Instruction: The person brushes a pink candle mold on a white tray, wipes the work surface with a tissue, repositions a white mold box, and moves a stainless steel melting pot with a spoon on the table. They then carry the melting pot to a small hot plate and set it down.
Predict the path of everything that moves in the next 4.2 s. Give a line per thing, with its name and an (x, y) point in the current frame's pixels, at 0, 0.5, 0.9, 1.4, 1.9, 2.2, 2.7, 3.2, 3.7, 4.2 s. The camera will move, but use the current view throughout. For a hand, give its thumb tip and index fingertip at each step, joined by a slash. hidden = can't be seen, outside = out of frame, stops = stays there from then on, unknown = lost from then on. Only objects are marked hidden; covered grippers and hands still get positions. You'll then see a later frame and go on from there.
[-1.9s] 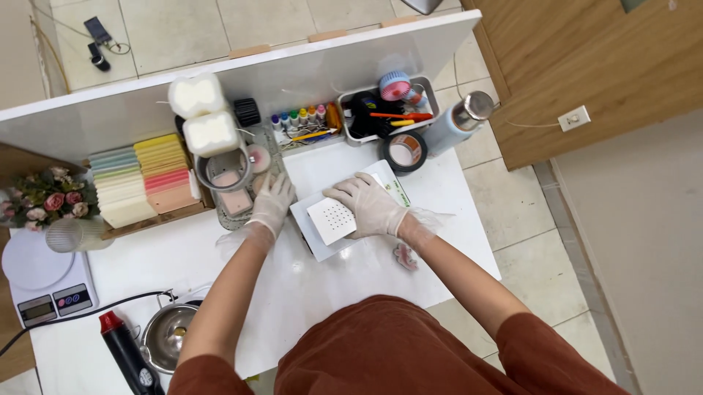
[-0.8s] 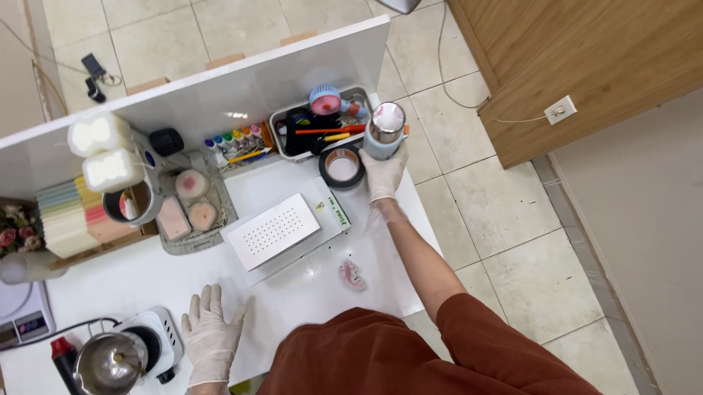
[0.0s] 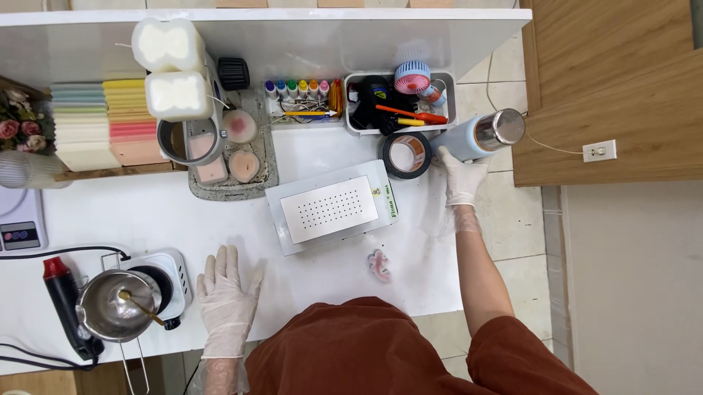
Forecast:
black tape roll: (406, 155) (406, 155) (406, 155) (406, 155) (394, 149) (394, 147) (396, 147) (411, 158) stops
white dotted box: (330, 208) (330, 208) (330, 208) (330, 208) (330, 208) (330, 208) (330, 208) (318, 210) (328, 202) (326, 186)
pale flat box with green lettering: (333, 211) (333, 211) (333, 211) (333, 211) (333, 211) (333, 211) (333, 211) (325, 211) (319, 205) (319, 187)
left hand: (263, 274)/(231, 246) (263, 274)/(234, 246) (267, 273)/(237, 244) (266, 275)/(235, 248) (268, 280)/(239, 252) (268, 281)/(240, 253) (273, 270)/(240, 250) (303, 245)/(277, 234) (304, 242)/(280, 223) (301, 223)/(281, 203)
right hand: (441, 149)/(471, 137) (445, 154)/(471, 141) (442, 153)/(464, 141) (428, 173)/(450, 178) (400, 157)/(395, 159) (399, 155)/(396, 153) (402, 146)/(401, 156) (334, 244)/(332, 179) (327, 226)/(317, 177) (322, 214)/(316, 160)

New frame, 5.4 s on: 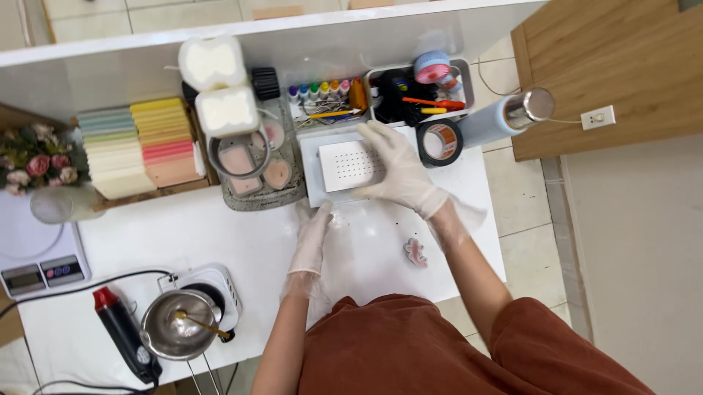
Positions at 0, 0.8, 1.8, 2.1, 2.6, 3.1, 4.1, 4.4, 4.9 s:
light blue thermos bottle: (504, 118) (504, 118) (504, 118) (504, 118) (504, 118) (504, 118) (504, 118) (504, 118) (470, 88)
black tape roll: (439, 142) (418, 138) (436, 180) (436, 185) (439, 171) stops
white dotted box: (357, 163) (353, 160) (353, 160) (353, 160) (357, 159) (357, 152) (361, 153) (357, 146) (357, 146)
left hand: (329, 202)/(300, 197) (333, 190)/(344, 198) (336, 187)/(357, 190) (315, 209)/(291, 221) (317, 193)/(295, 192) (321, 187)/(301, 186) (324, 188)/(305, 190) (327, 213)/(306, 212) (316, 250)/(291, 252)
right hand: (361, 192)/(363, 128) (427, 144)/(433, 147) (440, 179)/(458, 186) (426, 186)/(424, 192) (406, 176)/(388, 188) (407, 171)/(389, 181) (409, 171)/(389, 181) (426, 205)/(421, 201) (433, 125)/(469, 103)

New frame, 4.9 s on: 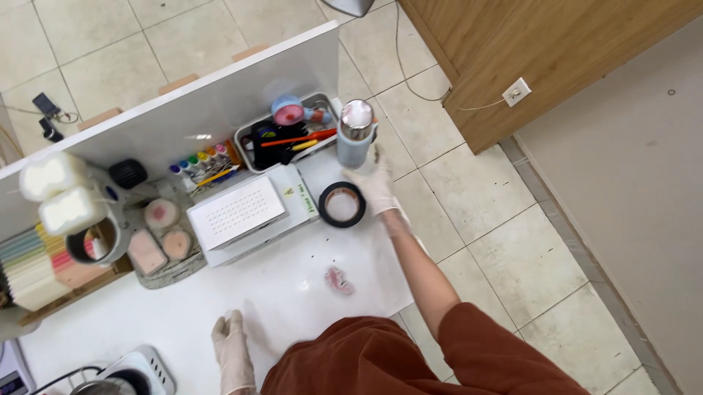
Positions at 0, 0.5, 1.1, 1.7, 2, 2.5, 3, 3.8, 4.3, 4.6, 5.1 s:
light blue thermos bottle: (355, 134) (371, 133) stops
black tape roll: (342, 204) (342, 204) (342, 204) (346, 185) (346, 178) (327, 173) stops
small pink candle mold: (338, 281) (338, 281) (338, 281) (338, 281) (338, 281) (338, 281) (338, 281) (338, 281) (338, 281) (353, 267) (326, 276)
left hand: (238, 313)/(222, 317) (243, 319)/(227, 327) (247, 321)/(232, 327) (247, 323)/(235, 327) (255, 318)/(244, 321) (250, 312)/(246, 307) (197, 356)/(212, 333) (175, 388)/(202, 350) (182, 389)/(209, 351) (201, 387)/(221, 350) (273, 362)/(278, 335)
right hand: (345, 170)/(377, 143) (354, 160)/(376, 133) (387, 190)/(398, 189) (363, 195)/(361, 195) (365, 184)/(361, 186) (357, 256)/(363, 247) (350, 280)/(360, 267) (343, 308)/(372, 287) (339, 304)/(365, 278) (347, 286)/(372, 256) (320, 293)/(334, 266)

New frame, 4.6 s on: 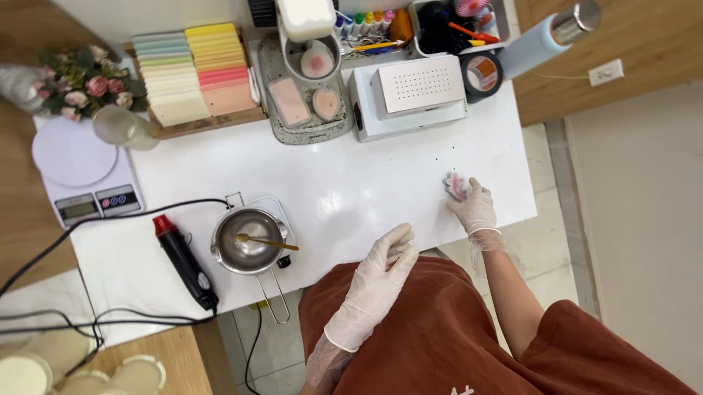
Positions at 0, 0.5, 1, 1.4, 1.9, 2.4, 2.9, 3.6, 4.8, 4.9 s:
small pink candle mold: (456, 187) (446, 187) (422, 86) (444, 79) (464, 74) stops
white tissue: (255, 87) (255, 87) (255, 87) (255, 87) (255, 87) (245, 79) (250, 141) (302, 222) (351, 331) (341, 304)
left hand: (414, 252)/(407, 227) (463, 243)/(445, 225) (463, 250)/(439, 237) (470, 237)/(442, 225) (413, 246)/(400, 228) (312, 301)/(304, 274) (325, 313)/(320, 282) (408, 315)/(394, 287) (450, 286)/(427, 269) (450, 286)/(427, 267)
right hand: (446, 204)/(473, 179) (441, 202)/(451, 181) (419, 103)/(433, 77) (449, 97)/(474, 58) (337, 177)/(331, 159) (243, 76)/(255, 68) (266, 142)/(249, 136) (308, 226)/(301, 220) (339, 311)/(344, 315) (346, 303)/(344, 297)

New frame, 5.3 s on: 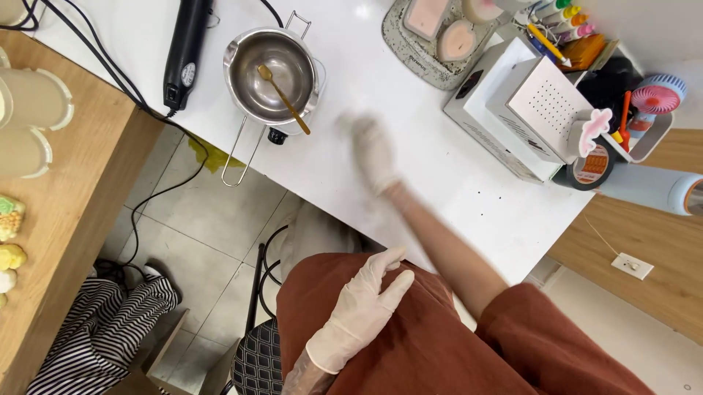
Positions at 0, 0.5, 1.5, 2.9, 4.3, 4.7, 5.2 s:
white tissue: (348, 122) (411, 114) (318, 268) (499, 182) (424, 118) (365, 129) (275, 197)
left hand: (409, 279)/(402, 249) (413, 294)/(406, 262) (441, 329)/(434, 290) (444, 332)/(437, 295) (324, 223)/(324, 200) (331, 222)/(333, 198) (341, 247)/(342, 222)
right hand: (358, 133)/(346, 124) (411, 118)/(407, 107) (326, 261)/(305, 259) (486, 180)/(480, 173) (419, 114)/(411, 125) (357, 146)/(358, 129) (316, 172)/(316, 167)

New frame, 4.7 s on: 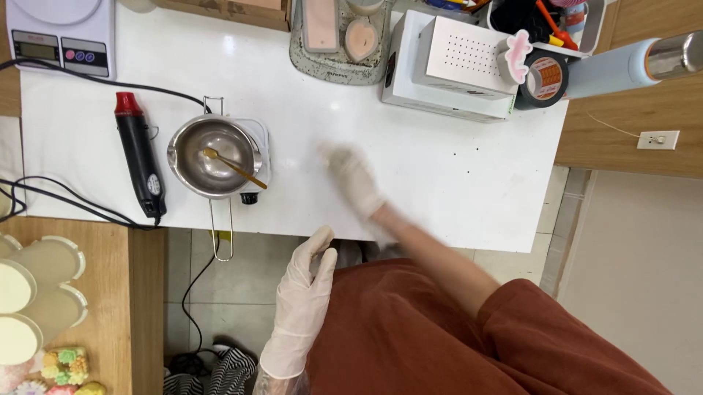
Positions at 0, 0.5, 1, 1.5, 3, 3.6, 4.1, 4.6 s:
white tissue: (326, 151) (282, 242) (378, 113) (478, 237) (559, 180) (580, 157) (531, 156) (461, 190)
left hand: (332, 252)/(325, 228) (351, 268)/(343, 244) (367, 273)/(362, 246) (392, 283)/(387, 257) (484, 278)/(474, 253) (517, 254)/(506, 234) (479, 247)/(462, 229) (338, 248)/(348, 222)
right hand: (330, 165)/(324, 149) (308, 200)/(306, 195) (379, 111)/(380, 109) (467, 248)/(466, 253) (559, 185)/(555, 187) (588, 157)/(579, 164) (531, 164)/(537, 160) (459, 199)/(463, 187)

